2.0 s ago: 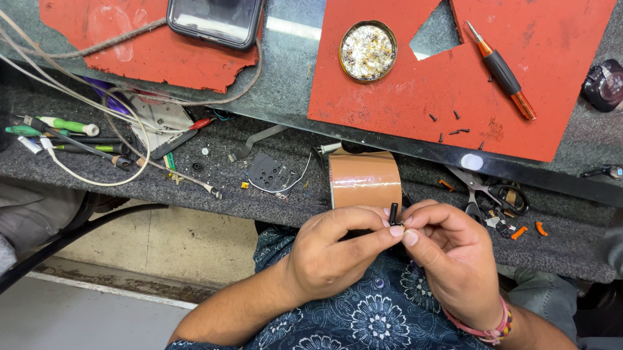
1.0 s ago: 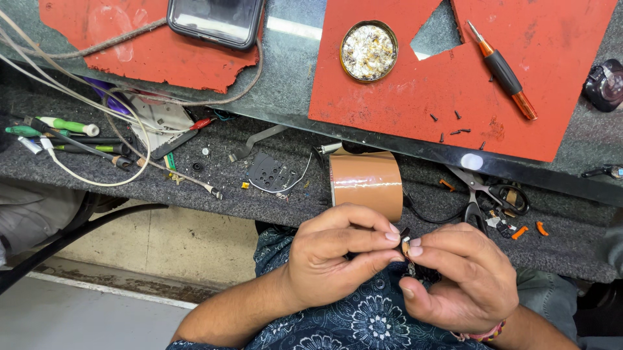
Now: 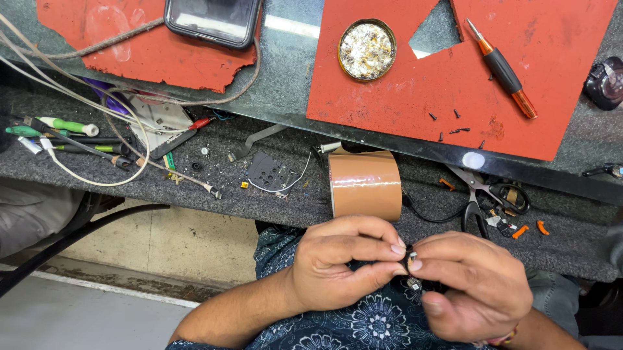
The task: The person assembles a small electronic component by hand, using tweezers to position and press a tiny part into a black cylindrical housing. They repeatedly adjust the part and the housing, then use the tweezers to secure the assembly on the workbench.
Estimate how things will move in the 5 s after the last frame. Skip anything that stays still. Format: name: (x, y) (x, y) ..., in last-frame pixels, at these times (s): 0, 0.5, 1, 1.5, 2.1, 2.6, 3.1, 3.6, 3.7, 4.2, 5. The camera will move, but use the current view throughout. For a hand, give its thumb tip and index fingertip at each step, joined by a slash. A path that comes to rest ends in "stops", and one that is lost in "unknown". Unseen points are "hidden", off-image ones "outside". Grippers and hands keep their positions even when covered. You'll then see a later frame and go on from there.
right hand: (425, 289)/(421, 260) (423, 272)/(417, 243) (417, 265)/(413, 241) (416, 266)/(412, 244) (430, 270)/(416, 243) (419, 281)/(417, 265) (424, 275)/(433, 256) (413, 274)/(426, 262) (416, 273)/(429, 260) (422, 278)/(427, 262) (420, 275)/(420, 260)

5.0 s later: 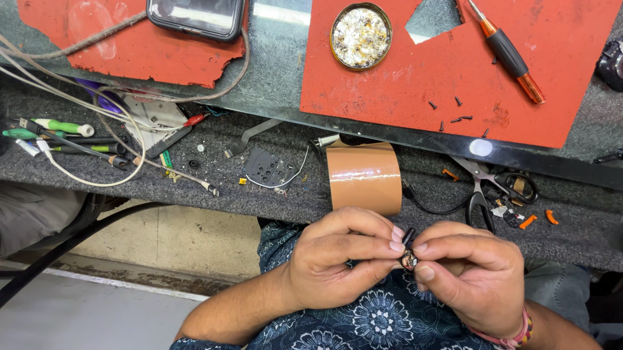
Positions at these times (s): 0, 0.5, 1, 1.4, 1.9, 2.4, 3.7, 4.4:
small black earbud with exposed electronics: (409, 254) (407, 252) (405, 253) (405, 252) (400, 249) (399, 243) stops
left hand: (396, 262)/(398, 250) (397, 262)/(397, 247) (395, 262)/(395, 243) (396, 260)/(398, 245) (391, 261)/(393, 252) (389, 250)/(391, 242) (388, 253)/(386, 237) (388, 255)/(382, 239)
right hand: (422, 269)/(421, 254) (411, 272)/(421, 254) (406, 270)/(421, 249) (408, 272)/(420, 250) (406, 271)/(416, 249) (408, 264)/(419, 241) (407, 262)/(415, 242) (412, 257)/(421, 237)

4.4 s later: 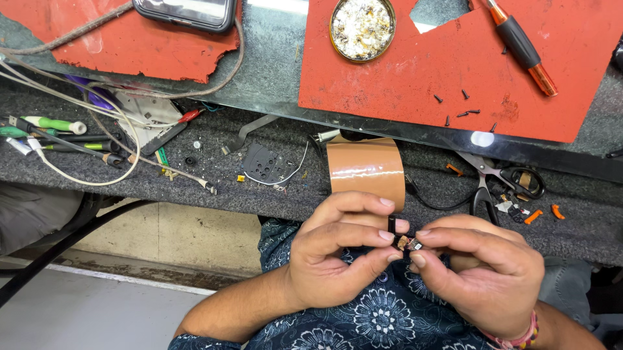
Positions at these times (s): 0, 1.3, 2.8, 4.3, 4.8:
small black earbud with exposed electronics: (401, 239) (397, 237) (399, 241) (404, 226) (400, 231)
left hand: (393, 253)/(387, 237) (393, 251)/(389, 235) (392, 257)/(386, 243) (390, 250)/(401, 237) (391, 247)/(391, 225)
right hand: (416, 254)/(426, 234) (411, 258)/(416, 239) (408, 259)/(421, 240) (401, 250)/(414, 239) (400, 247)/(410, 236)

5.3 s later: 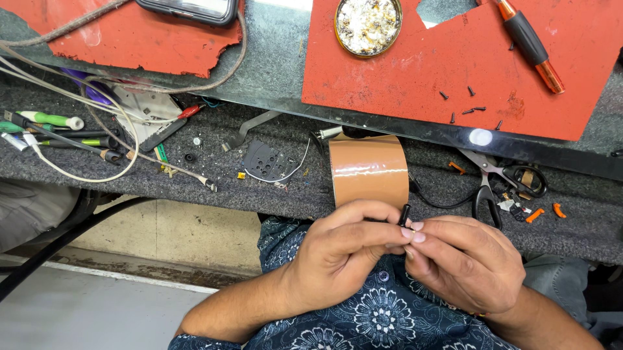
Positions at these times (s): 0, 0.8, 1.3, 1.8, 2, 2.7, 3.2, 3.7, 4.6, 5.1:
small black earbud with exposed electronics: (405, 222) (401, 222) (399, 224) (401, 236) (399, 241) (408, 257) (406, 255) (405, 254) (407, 253) (401, 250)
left hand: (388, 242)/(405, 235) (380, 241)/(400, 235) (380, 241)/(394, 238) (392, 245)/(379, 204) (391, 248)/(388, 218) (398, 260)/(405, 246) (401, 261)/(405, 243) (401, 262)/(406, 237) (399, 265)/(399, 247) (396, 267)/(404, 236)
right hand: (403, 243)/(416, 230) (401, 240)/(413, 228) (399, 246)/(410, 233) (404, 246)/(415, 231) (409, 252)/(420, 237) (418, 253)/(424, 238) (417, 252)/(421, 239) (415, 263)/(421, 242) (414, 262)/(420, 246) (409, 267)/(417, 251)

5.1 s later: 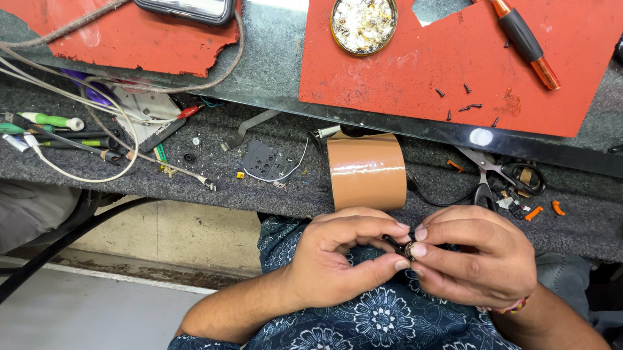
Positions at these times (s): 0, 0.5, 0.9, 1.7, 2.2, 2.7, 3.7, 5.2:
small black earbud with exposed electronics: (402, 247) (405, 249) (412, 259) (414, 265) (415, 261) (422, 256) (419, 253) (411, 248)
left hand: (398, 264)/(405, 232) (401, 262)/(406, 236) (401, 266)/(407, 248) (400, 271)/(413, 255) (399, 267)/(413, 250) (408, 266)/(418, 250) (402, 266)/(410, 250) (393, 257)/(399, 232)
right hand: (410, 263)/(418, 247) (406, 256)/(416, 244) (420, 265)/(427, 248) (418, 265)/(431, 257) (423, 266)/(434, 256) (433, 265)/(435, 255) (430, 259)/(439, 248) (423, 252)/(426, 239)

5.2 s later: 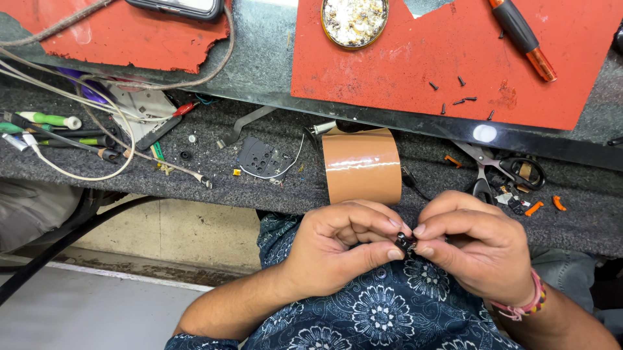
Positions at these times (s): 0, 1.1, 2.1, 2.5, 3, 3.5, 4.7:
small black earbud with exposed electronics: (407, 243) (407, 226) (405, 215) (406, 209) (402, 222) (399, 226) (406, 235)
left hand: (389, 252)/(395, 227) (394, 243)/(403, 225) (390, 235)/(399, 225) (392, 234)/(399, 218) (396, 239)/(392, 224) (391, 241)/(388, 227) (393, 250)/(392, 236)
right hand: (419, 247)/(422, 234) (418, 237)/(420, 228) (411, 229)/(415, 218) (408, 229)/(412, 216) (413, 230)/(422, 219) (399, 241)/(412, 228) (411, 248)/(423, 231)

